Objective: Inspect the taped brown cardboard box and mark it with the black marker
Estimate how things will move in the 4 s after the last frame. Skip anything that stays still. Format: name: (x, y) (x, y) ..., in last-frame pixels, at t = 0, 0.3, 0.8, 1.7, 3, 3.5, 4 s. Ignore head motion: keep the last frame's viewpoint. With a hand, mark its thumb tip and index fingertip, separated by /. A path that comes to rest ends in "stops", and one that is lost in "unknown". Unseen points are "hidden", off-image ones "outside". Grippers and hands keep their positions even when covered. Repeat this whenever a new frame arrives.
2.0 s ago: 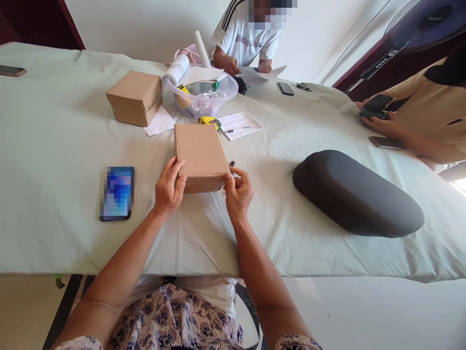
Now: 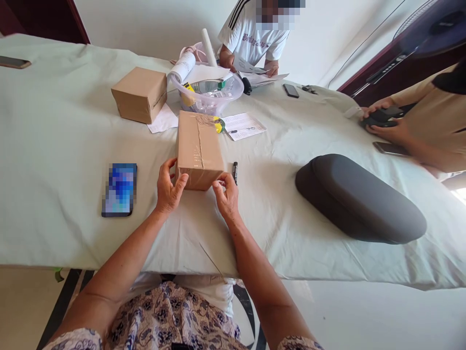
taped brown cardboard box: (199, 151) (203, 157) (205, 157) (210, 158) (211, 155) (212, 155) (208, 151)
right hand: (212, 181)/(213, 179) (216, 186)/(217, 188) (220, 184)/(220, 179) (226, 181)/(219, 175) (232, 170)/(237, 150) (236, 170)/(237, 153) (232, 183)/(232, 174)

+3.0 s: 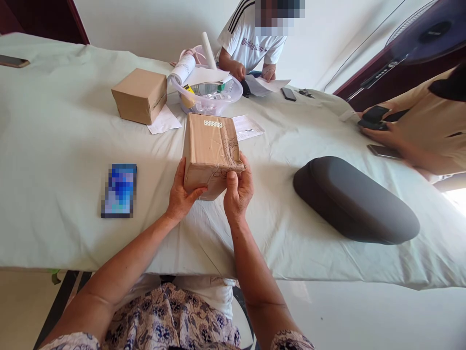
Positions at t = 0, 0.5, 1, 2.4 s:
black marker: hidden hidden (233, 181) (225, 210)
right hand: (233, 171)/(237, 152) (236, 171)/(237, 155) (231, 184)/(231, 175) (218, 185)/(222, 182)

